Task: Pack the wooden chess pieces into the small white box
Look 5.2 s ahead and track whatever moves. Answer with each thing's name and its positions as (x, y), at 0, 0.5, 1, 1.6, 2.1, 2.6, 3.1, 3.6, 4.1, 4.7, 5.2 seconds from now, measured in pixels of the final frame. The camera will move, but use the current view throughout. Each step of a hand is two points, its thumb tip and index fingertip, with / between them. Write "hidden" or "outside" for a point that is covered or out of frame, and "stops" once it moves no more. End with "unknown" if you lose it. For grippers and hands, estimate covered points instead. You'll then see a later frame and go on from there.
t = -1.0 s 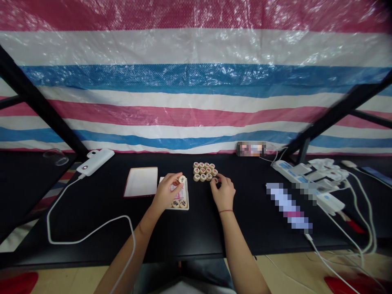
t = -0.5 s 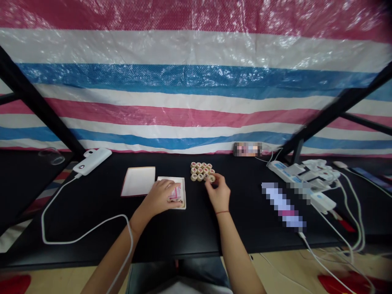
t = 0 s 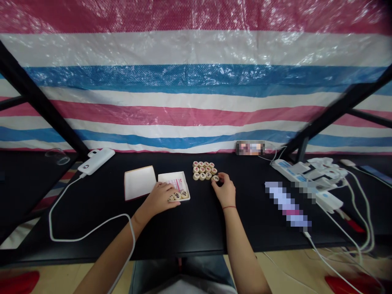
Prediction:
white box lid with red edges: (140, 183) (133, 187) stops
round wooden chess piece: hidden hidden hidden hidden (165, 195) (165, 192) (165, 193) (165, 194) (164, 194) (188, 186) (197, 183)
left hand: (178, 203)/(178, 194) (176, 201)/(174, 185) (167, 190)/(167, 191) (167, 194)/(168, 195) (168, 198)/(169, 192) (170, 194)/(168, 190) (171, 193)/(169, 187) (167, 199)/(165, 193) (166, 194)/(165, 194) (178, 190)/(178, 187) (174, 198)/(173, 187)
right hand: (213, 180)/(216, 175) (189, 189)/(187, 182) (179, 197)/(178, 189) (174, 201)/(171, 191) (174, 200)/(173, 190) (173, 202)/(173, 188) (201, 182)/(197, 178) (199, 187)/(195, 185) (197, 186)/(195, 180) (189, 190)/(188, 184) (198, 185)/(199, 180)

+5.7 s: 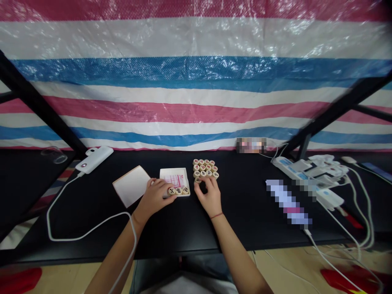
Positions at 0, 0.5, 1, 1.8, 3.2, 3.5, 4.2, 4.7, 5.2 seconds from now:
round wooden chess piece: (171, 191) (173, 191) (187, 185) (188, 190) (204, 180) stops
round wooden chess piece: hidden hidden hidden hidden hidden hidden (193, 187) (212, 183) hidden
round wooden chess piece: (178, 190) (178, 190) (178, 190) (178, 190) (178, 190) (178, 191) (189, 185) (176, 178) (205, 185)
left hand: (174, 194)/(174, 189) (173, 192)/(177, 190) (187, 184)/(187, 180) (189, 193)/(189, 188) (187, 194)/(186, 180) (181, 196)/(177, 190) (189, 185)/(189, 184) (178, 181)/(175, 174) (195, 193)/(195, 183)
right hand: (197, 183)/(198, 180) (181, 196)/(182, 184) (189, 191)/(187, 186) (187, 195)/(190, 187) (193, 192)/(193, 183) (186, 196)/(185, 187) (191, 190)/(190, 183) (212, 185)/(213, 185) (203, 186)/(204, 182)

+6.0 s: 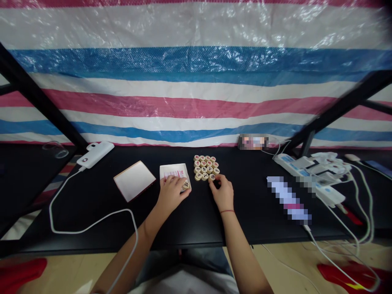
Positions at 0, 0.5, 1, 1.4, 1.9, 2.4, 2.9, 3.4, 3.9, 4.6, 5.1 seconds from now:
folded white chessboard sheet with red lines: (175, 176) (175, 176) (175, 176) (175, 176) (175, 176) (175, 176) (177, 179) (173, 179) (173, 180) (209, 196) (210, 192)
round wooden chess piece: hidden hidden hidden (198, 181) (218, 180) hidden hidden hidden hidden hidden hidden
round wooden chess piece: (186, 185) (186, 185) (188, 185) (192, 182) (188, 182) (218, 179) stops
left hand: (188, 189)/(186, 182) (188, 189)/(186, 184) (187, 186)/(191, 181) (192, 184)/(192, 179) (190, 185)/(187, 180) (194, 193)/(192, 181) (187, 189)/(186, 184) (178, 191)/(179, 188) (166, 191)/(159, 180) (171, 192)/(171, 189) (172, 184)/(172, 184)
right hand: (210, 179)/(213, 179) (192, 193)/(188, 183) (190, 190)/(188, 182) (198, 184)/(198, 176) (216, 179)/(216, 178) (218, 180)/(218, 175) (217, 179)/(219, 178) (179, 177)/(174, 176) (176, 172)/(175, 172) (211, 193)/(211, 187) (210, 188)/(207, 181)

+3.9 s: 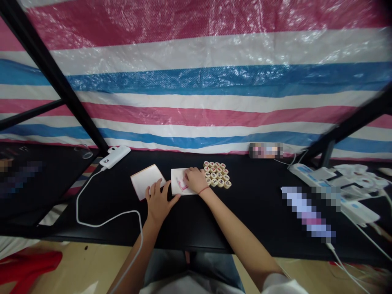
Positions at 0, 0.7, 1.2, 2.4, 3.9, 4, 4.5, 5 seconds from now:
small white box: (184, 181) (184, 181) (187, 176) (186, 170) stops
folded white chessboard sheet with red lines: (184, 182) (219, 200) (220, 196) stops
left hand: (177, 193)/(170, 182) (182, 195)/(181, 191) (183, 187)/(183, 187) (182, 192)/(180, 197) stops
right hand: (186, 176)/(185, 176) (221, 198)/(220, 193) (219, 193)/(217, 186) (189, 191)/(190, 194) stops

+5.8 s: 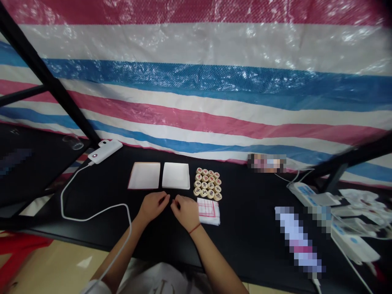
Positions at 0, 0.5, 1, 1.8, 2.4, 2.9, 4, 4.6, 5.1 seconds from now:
small white box: (176, 176) (176, 176) (176, 178) (173, 187) (174, 189) (174, 189) (175, 191) stops
folded white chessboard sheet with red lines: (208, 211) (208, 211) (205, 213) (171, 187) (171, 191) stops
round wooden chess piece: (199, 171) (199, 171) (199, 171) (199, 171) (198, 171) hidden (172, 179) (167, 178) hidden
left hand: (169, 196)/(164, 205) (168, 196)/(165, 204) (170, 192)/(175, 193) (159, 202)/(163, 201) (151, 190)/(154, 183) (161, 188)/(164, 182) (168, 180)/(170, 175) (168, 182)/(170, 171) (167, 182)/(171, 175)
right hand: (175, 201)/(177, 207) (179, 202)/(179, 210) (202, 218)/(201, 215) (166, 195)/(168, 195) (198, 168)/(200, 166) (197, 171)/(199, 168) (176, 183)/(170, 176) (186, 170)/(182, 167) (202, 174)/(201, 171)

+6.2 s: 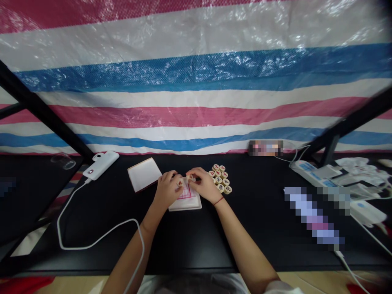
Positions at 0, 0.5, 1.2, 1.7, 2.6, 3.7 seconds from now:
round wooden chess piece: (192, 179) (181, 182) hidden hidden hidden hidden
round wooden chess piece: (216, 167) (216, 167) (216, 167) (195, 172) (193, 178) (184, 183)
left hand: (179, 185)/(181, 179) (176, 188)/(180, 174) (180, 184)/(185, 177) (189, 185)/(188, 172) (185, 183)/(186, 179) (186, 185)/(188, 177)
right hand: (189, 180)/(186, 176) (182, 185)/(180, 184) (211, 168)/(213, 166) (193, 173)/(194, 168) (193, 181)/(189, 178) (219, 169)/(220, 168)

